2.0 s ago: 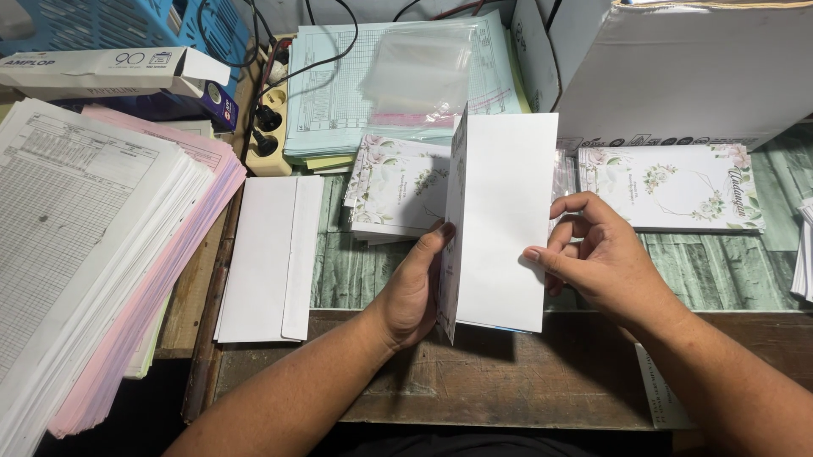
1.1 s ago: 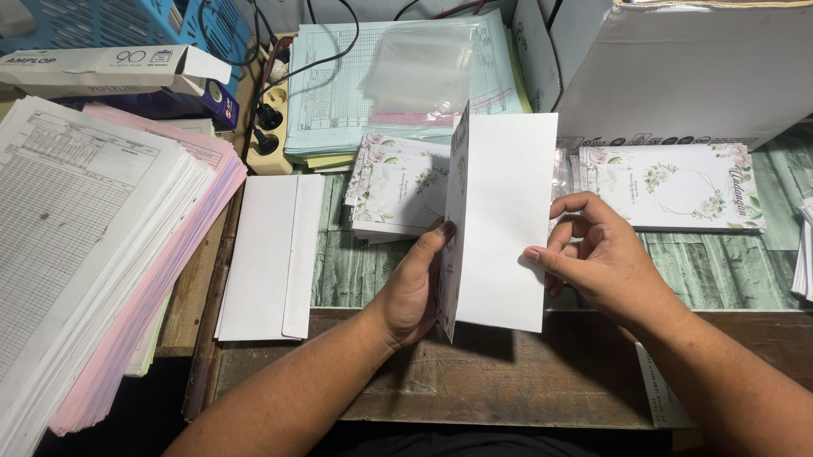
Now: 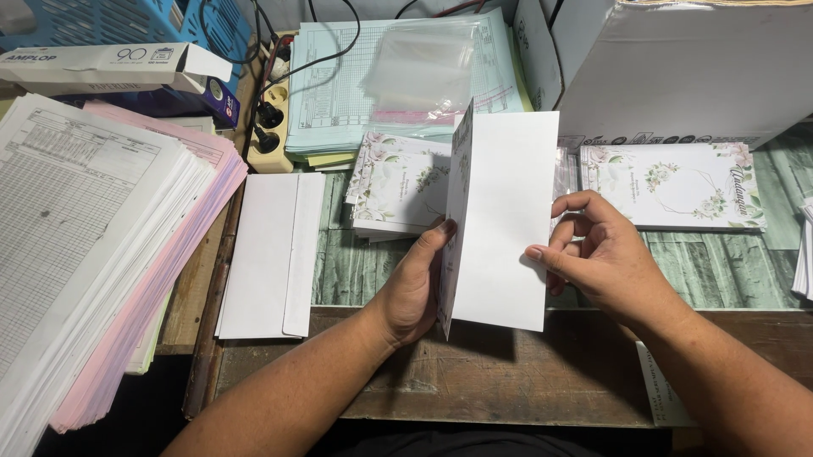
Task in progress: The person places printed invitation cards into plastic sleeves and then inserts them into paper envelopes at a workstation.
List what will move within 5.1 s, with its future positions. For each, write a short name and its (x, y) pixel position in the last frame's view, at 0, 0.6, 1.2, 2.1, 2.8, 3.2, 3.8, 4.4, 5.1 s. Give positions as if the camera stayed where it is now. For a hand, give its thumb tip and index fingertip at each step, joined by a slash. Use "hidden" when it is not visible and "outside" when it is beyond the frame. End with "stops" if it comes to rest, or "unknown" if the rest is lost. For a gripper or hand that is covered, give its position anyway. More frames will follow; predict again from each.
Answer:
floral invitation card with white envelope insert: (495, 220) (496, 220) (497, 219) (511, 247) (551, 337) (551, 336) (548, 333) (547, 331) (673, 222)
clear plastic sleeve: (423, 71) (423, 71) (423, 71) (423, 71) (423, 71) (423, 71) (426, 68) outside (490, 187)
left hand: (443, 226)/(485, 221) (442, 226)/(481, 221) (444, 226)/(484, 220) (502, 277)/(499, 251) (428, 130)/(422, 126) (392, 106)/(415, 85) (403, 79)/(406, 77) outside (523, 232)/(520, 236)
right hand: (534, 251)/(548, 220) (534, 251)/(548, 218) (534, 251)/(548, 218) (530, 250)/(521, 224) (563, 330)/(535, 321) (561, 331)/(534, 322) (558, 330)/(537, 321) (562, 326)/(533, 315) (668, 228)/(637, 222)

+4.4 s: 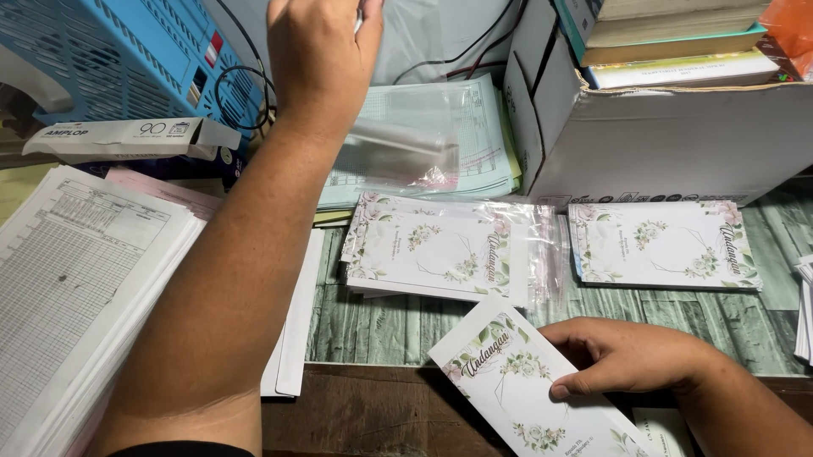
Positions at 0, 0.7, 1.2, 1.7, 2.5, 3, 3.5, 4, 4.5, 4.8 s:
floral invitation card with white envelope insert: (536, 396) (646, 297) (550, 335) (611, 309) (591, 366) (561, 341) (540, 334) (532, 332) (535, 311) (569, 272)
clear plastic sleeve: (400, 44) (464, 266) (477, 302) (492, 295) (462, 341) (474, 338) (493, 351) (481, 365) (477, 372) (487, 348)
left hand: outside/(359, 11) (496, 310)/(493, 314) (481, 379)/(484, 354) (428, 287)/(452, 332) (416, 265)/(421, 250) (438, 290)/(429, 254) (452, 303)/(450, 276) (456, 315)/(457, 288) (456, 315)/(460, 285) (455, 303)/(457, 286)
right hand: (549, 392)/(523, 378) (640, 304)/(614, 294) (562, 331)/(519, 309) (616, 308)/(614, 299) (588, 381)/(591, 371) (570, 344)/(533, 322) (560, 337)/(539, 320) (557, 333)/(536, 314) (559, 312)/(540, 288) (592, 280)/(578, 248)

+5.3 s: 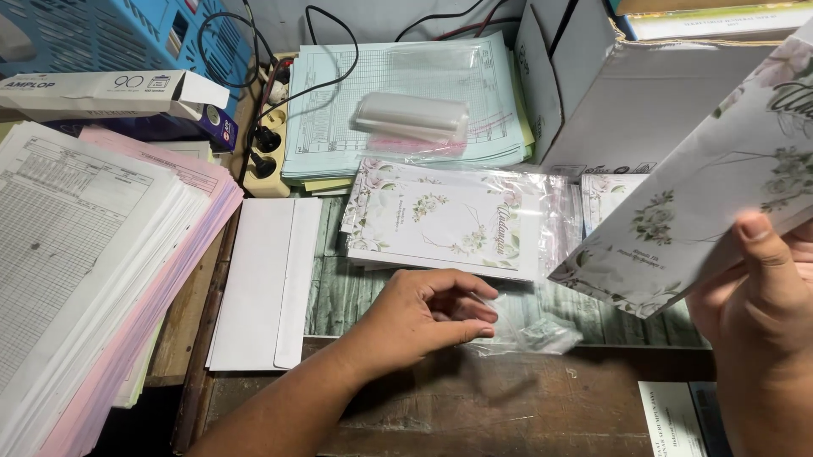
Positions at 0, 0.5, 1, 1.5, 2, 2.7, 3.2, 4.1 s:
floral invitation card with white envelope insert: (705, 184) (632, 216) (597, 230) (604, 217) (582, 234) (558, 254) (586, 236) (648, 95)
clear plastic sleeve: (521, 333) (527, 350) (524, 356) (519, 358) (513, 361) (487, 378) (491, 360) (569, 170)
left hand: (488, 333)/(495, 299) (493, 336)/(501, 306) (495, 338)/(500, 304) (492, 329)/(493, 299) (496, 331)/(492, 304) (491, 307)/(486, 270) (491, 312)/(486, 304) (529, 169)/(528, 176)
right hand: (746, 215)/(780, 163) (656, 235)/(658, 191) (622, 250)/(622, 206) (621, 248)/(623, 205) (597, 268)/(598, 223) (560, 298)/(558, 255) (584, 279)/(579, 241) (764, 82)/outside

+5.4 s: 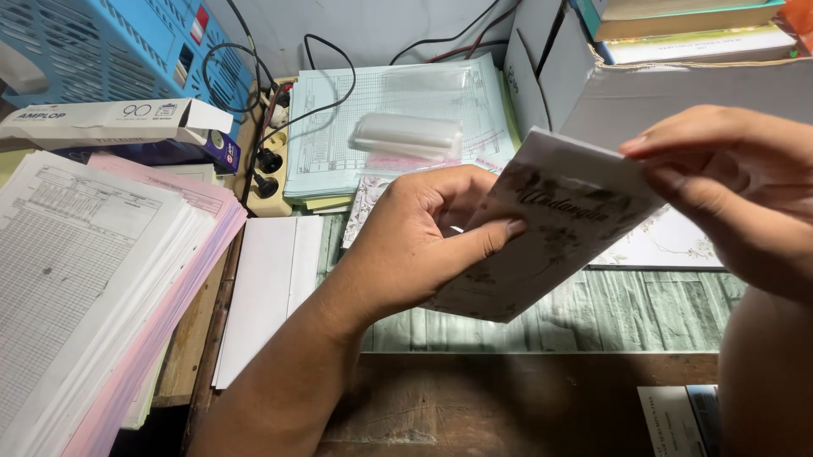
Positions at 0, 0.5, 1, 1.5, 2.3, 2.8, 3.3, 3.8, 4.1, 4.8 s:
floral invitation card with white envelope insert: (553, 226) (541, 236) (571, 242) (605, 225) (592, 215) (505, 266) (444, 234) stops
clear plastic sleeve: (546, 231) (541, 230) (575, 234) (608, 215) (599, 208) (512, 264) (456, 233) stops
left hand: (515, 230)/(515, 215) (518, 226)/(526, 203) (539, 269)/(537, 188) (535, 258)/(535, 239) (492, 236)/(504, 230) (447, 261)/(458, 250) (395, 189)/(398, 181) (398, 187)/(386, 177) (406, 204)/(380, 198) (345, 255)/(329, 238)
right hand: (662, 173)/(639, 145) (600, 228)/(602, 188) (693, 187)/(692, 179) (755, 137)/(739, 124) (778, 142)/(759, 78) (613, 214)/(600, 198) (549, 197)/(551, 204) (547, 201)/(553, 192) (637, 203)/(646, 166) (649, 271)/(638, 221)

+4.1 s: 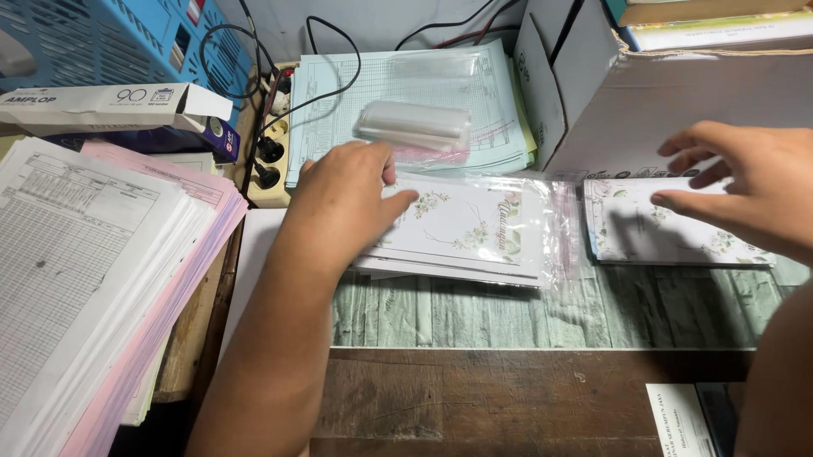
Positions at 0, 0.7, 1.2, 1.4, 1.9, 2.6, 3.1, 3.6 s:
floral invitation card: (673, 222) (673, 222) (707, 229) (609, 348) (512, 365) (502, 346) (492, 340) (493, 340)
left hand: (414, 197)/(386, 190) (350, 249)/(333, 231) (398, 273)/(391, 263) (482, 346)/(486, 309) (512, 413)/(521, 297) (500, 380)/(505, 283) (501, 375)/(483, 262) (501, 382)/(489, 269)
right hand: (652, 197)/(661, 159) (657, 266)/(648, 215) (754, 208)/(731, 207) (608, 329)/(614, 310) (516, 365)/(502, 339) (514, 364)/(521, 314) (494, 433)/(491, 332) (496, 438)/(483, 341)

